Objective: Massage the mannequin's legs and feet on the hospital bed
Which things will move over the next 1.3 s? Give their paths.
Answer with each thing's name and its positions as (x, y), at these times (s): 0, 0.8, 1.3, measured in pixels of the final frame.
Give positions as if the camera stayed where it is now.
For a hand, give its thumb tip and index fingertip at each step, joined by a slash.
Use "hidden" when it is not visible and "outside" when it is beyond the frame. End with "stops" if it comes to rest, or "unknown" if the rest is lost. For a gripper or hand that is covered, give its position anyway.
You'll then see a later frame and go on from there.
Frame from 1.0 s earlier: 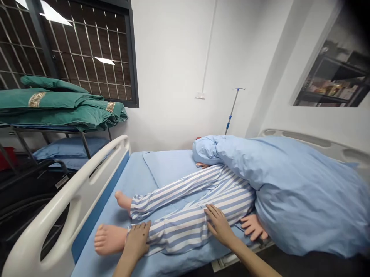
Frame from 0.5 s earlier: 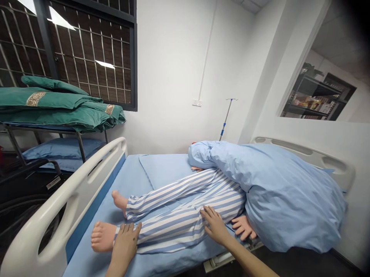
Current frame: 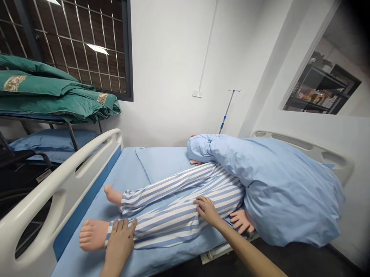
mannequin's left leg in striped pajamas: (171, 222) (171, 222) (177, 219)
left hand: (127, 237)/(136, 220) (144, 232)/(149, 211) (158, 230)/(158, 211)
right hand: (198, 206)/(193, 203) (199, 210)/(194, 202) (202, 213)/(198, 204)

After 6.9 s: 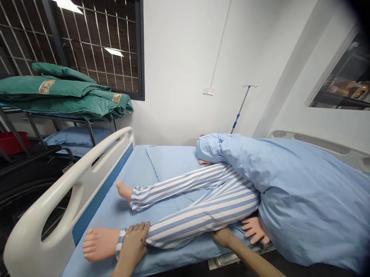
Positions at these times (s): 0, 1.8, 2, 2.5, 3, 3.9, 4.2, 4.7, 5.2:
mannequin's left leg in striped pajamas: (188, 222) (209, 198) (208, 200) (187, 214) (181, 223) (190, 209) (200, 192) (208, 191) (206, 194)
left hand: (138, 243)/(149, 226) (179, 218)/(181, 201) (176, 220)/(179, 202) (147, 234)/(157, 214) (142, 237)/(152, 221) (151, 228)/(158, 209) (169, 210)/(172, 193) (185, 214)/(183, 198) (181, 215)/(182, 200)

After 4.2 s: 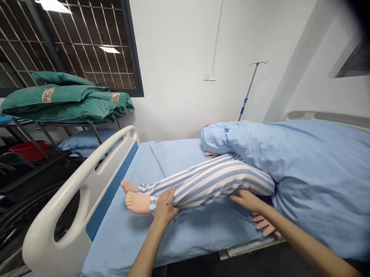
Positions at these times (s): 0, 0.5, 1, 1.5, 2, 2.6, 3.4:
mannequin's left leg in striped pajamas: (205, 187) (214, 186) (211, 189) (200, 202) (192, 213) (191, 215) (201, 213)
left hand: (174, 207)/(176, 190) (191, 210)/(189, 194) (187, 211)/(186, 196) (164, 223)/(167, 207) (151, 231)/(156, 218) (146, 230)/(153, 220) (156, 230)/(160, 218)
right hand: (229, 195)/(224, 188) (233, 194)/(228, 187) (233, 196)/(228, 187) (224, 208)/(221, 205) (215, 221)/(213, 213) (214, 223)/(212, 214) (152, 213)/(148, 209)

